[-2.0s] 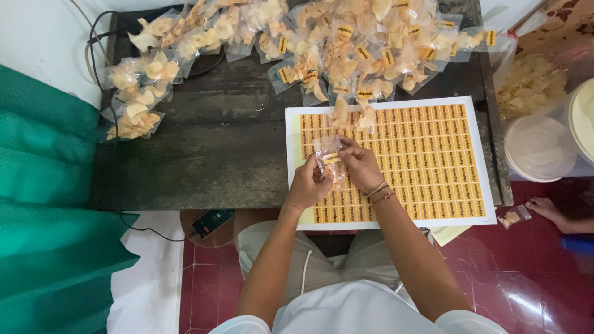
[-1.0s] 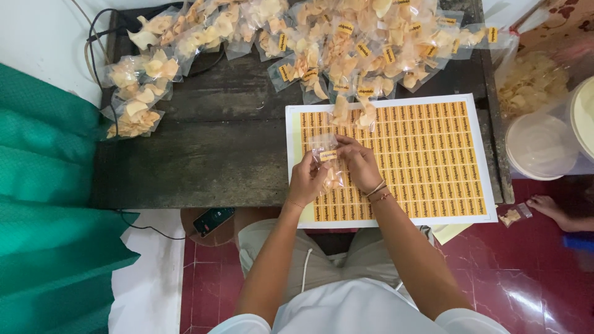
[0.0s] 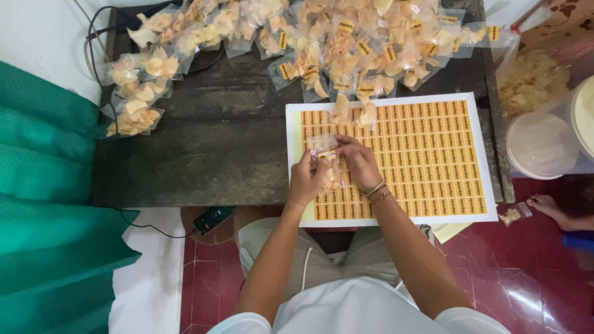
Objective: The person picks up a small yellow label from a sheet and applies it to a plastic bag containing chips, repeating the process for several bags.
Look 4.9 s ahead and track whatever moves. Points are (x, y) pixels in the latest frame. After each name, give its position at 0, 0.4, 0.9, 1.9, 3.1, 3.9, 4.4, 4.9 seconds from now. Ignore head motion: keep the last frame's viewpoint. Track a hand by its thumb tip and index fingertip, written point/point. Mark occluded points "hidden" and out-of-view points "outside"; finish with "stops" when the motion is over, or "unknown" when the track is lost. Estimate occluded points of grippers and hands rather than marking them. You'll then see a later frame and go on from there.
small clear bag of chips: (328, 164) (328, 165) (327, 165) (327, 166) (323, 166) (300, 158) (298, 162) (316, 142)
small yellow label: (327, 154) (326, 154) (327, 156) (326, 156) (321, 156) (295, 152) hidden hidden
left hand: (323, 158)/(322, 159) (325, 157)/(322, 163) (321, 156)/(322, 163) (322, 153)/(323, 162) (328, 157)/(324, 160) (300, 149)/(299, 148) (304, 151)/(306, 152) (323, 131)/(324, 134)
right hand: (346, 150)/(334, 153) (347, 151)/(334, 152) (348, 151)/(334, 152) (345, 152)/(334, 152) (341, 151)/(330, 151) (347, 147)/(336, 143) (345, 149)/(335, 145) (327, 158)/(328, 145)

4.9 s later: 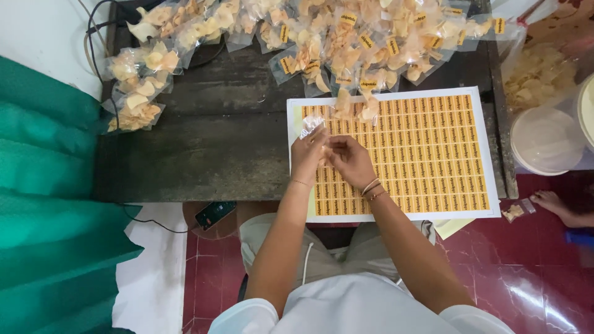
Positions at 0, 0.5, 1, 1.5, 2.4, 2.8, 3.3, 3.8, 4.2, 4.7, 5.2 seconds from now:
small clear bag of chips: (316, 139) (276, 106) (296, 41) hidden hidden hidden hidden hidden hidden hidden hidden
small clear bag of chips: hidden hidden hidden (143, 118) (147, 119) (154, 120) (171, 146) (259, 149) (262, 134) stops
left hand: (324, 128)/(325, 131) (272, 91)/(277, 95) (297, 42)/(296, 38) (258, 57)/(246, 37) (165, 122)/(153, 120) (167, 125)/(161, 126) (170, 150)/(166, 150) (271, 161)/(269, 162) (277, 150)/(271, 140) (306, 164)/(293, 154) (306, 167)/(293, 157)
right hand: (328, 156)/(329, 142) (331, 151)/(328, 145) (332, 152)/(328, 145) (332, 150)/(328, 145) (313, 170)/(314, 153) (305, 171)/(310, 141) (301, 162)/(308, 139) (301, 157)/(308, 138) (301, 156)/(308, 140) (302, 152)/(307, 143) (307, 151)/(308, 148)

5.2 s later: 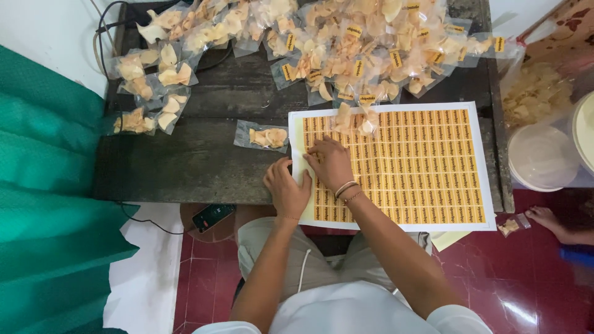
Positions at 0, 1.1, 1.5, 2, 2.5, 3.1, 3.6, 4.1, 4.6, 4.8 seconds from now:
small clear bag of chips: (262, 136) (262, 136) (262, 136) (262, 136) (262, 136) (267, 137) (317, 157) (325, 159) (326, 156) (327, 153)
small yellow label: (309, 150) (313, 145) (316, 145) (314, 146) (319, 144) (318, 143) (336, 146) (339, 145) (345, 141) (344, 141)
left hand: (306, 171)/(293, 160) (313, 160)/(313, 156) (322, 158)/(315, 145) (311, 152)/(311, 150) (288, 153)/(283, 145) (245, 136)/(238, 136) (303, 136)/(297, 124) (316, 155)/(308, 134) (314, 150)/(303, 131) (314, 151)/(304, 134)
right hand: (308, 155)/(309, 152) (320, 141)/(320, 142) (323, 139)/(317, 144) (320, 145)/(319, 140) (325, 146)/(323, 146) (328, 139)/(324, 143) (346, 134)/(333, 129) (352, 138)/(343, 138) (368, 135)/(355, 141) (368, 135)/(354, 140)

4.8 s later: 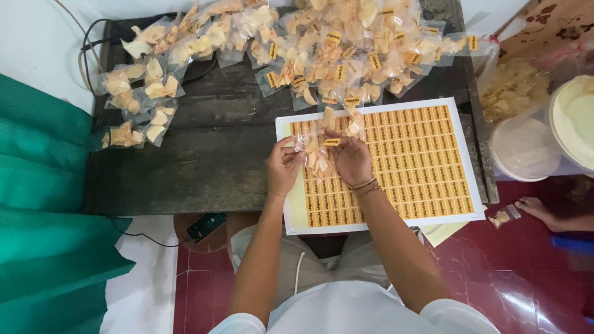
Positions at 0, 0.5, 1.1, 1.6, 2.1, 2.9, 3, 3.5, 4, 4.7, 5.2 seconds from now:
small yellow label: (331, 142) (324, 147) (315, 149) stops
left hand: (302, 153)/(292, 138) (305, 154)/(302, 153) (304, 156)/(307, 148) stops
right hand: (355, 135)/(341, 141) (343, 139)/(332, 145) (333, 144)/(323, 148) (329, 146)/(322, 152) stops

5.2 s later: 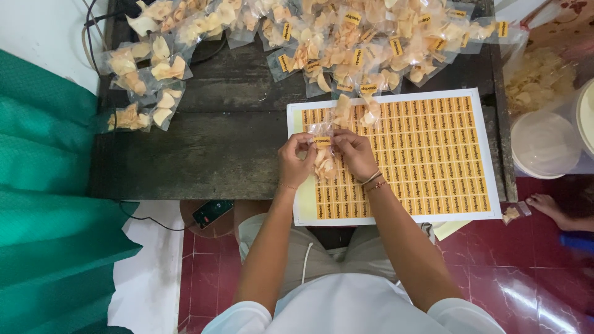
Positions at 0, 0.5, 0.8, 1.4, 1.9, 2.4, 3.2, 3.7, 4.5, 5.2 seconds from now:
left hand: (313, 144)/(313, 137) (314, 143)/(311, 138) (314, 142)/(309, 134) (314, 143)/(308, 132) (315, 143)/(306, 129) (317, 148)/(312, 127) (316, 145)/(304, 121) (316, 146)/(304, 121) (315, 146)/(303, 121) (318, 143)/(309, 124)
right hand: (338, 139)/(330, 143) (337, 140)/(329, 143) (336, 139)/(329, 142) (334, 141)/(327, 143) (332, 143)/(326, 144) stops

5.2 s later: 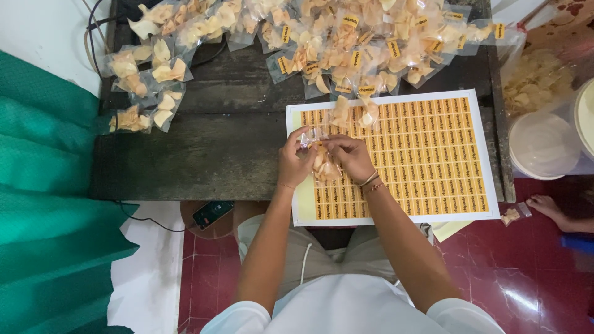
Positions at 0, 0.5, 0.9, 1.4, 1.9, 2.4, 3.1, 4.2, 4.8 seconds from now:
small clear bag of chips: (321, 156) (320, 156) (319, 156) (320, 155) (323, 154) (326, 155) (326, 161) (367, 44) (357, 34)
small yellow label: (317, 145) (316, 145) (315, 145) (318, 144) (322, 142) (326, 144) (324, 150) (383, 27) hidden
left hand: (317, 145)/(309, 126) (315, 144)/(308, 124) (316, 143)/(310, 124) (319, 145)/(311, 125) (324, 151)/(313, 122) (322, 146)/(321, 150) (322, 145)/(321, 159) (300, 142)/(314, 140) (276, 137)/(298, 133)
right hand: (329, 146)/(323, 144) (321, 151)/(321, 143) (321, 153)/(323, 144) (321, 151)/(324, 142) (326, 149)/(328, 137) (327, 148)/(333, 126) (327, 148)/(330, 145) (387, 39)/(391, 29) (325, 146)/(333, 116)

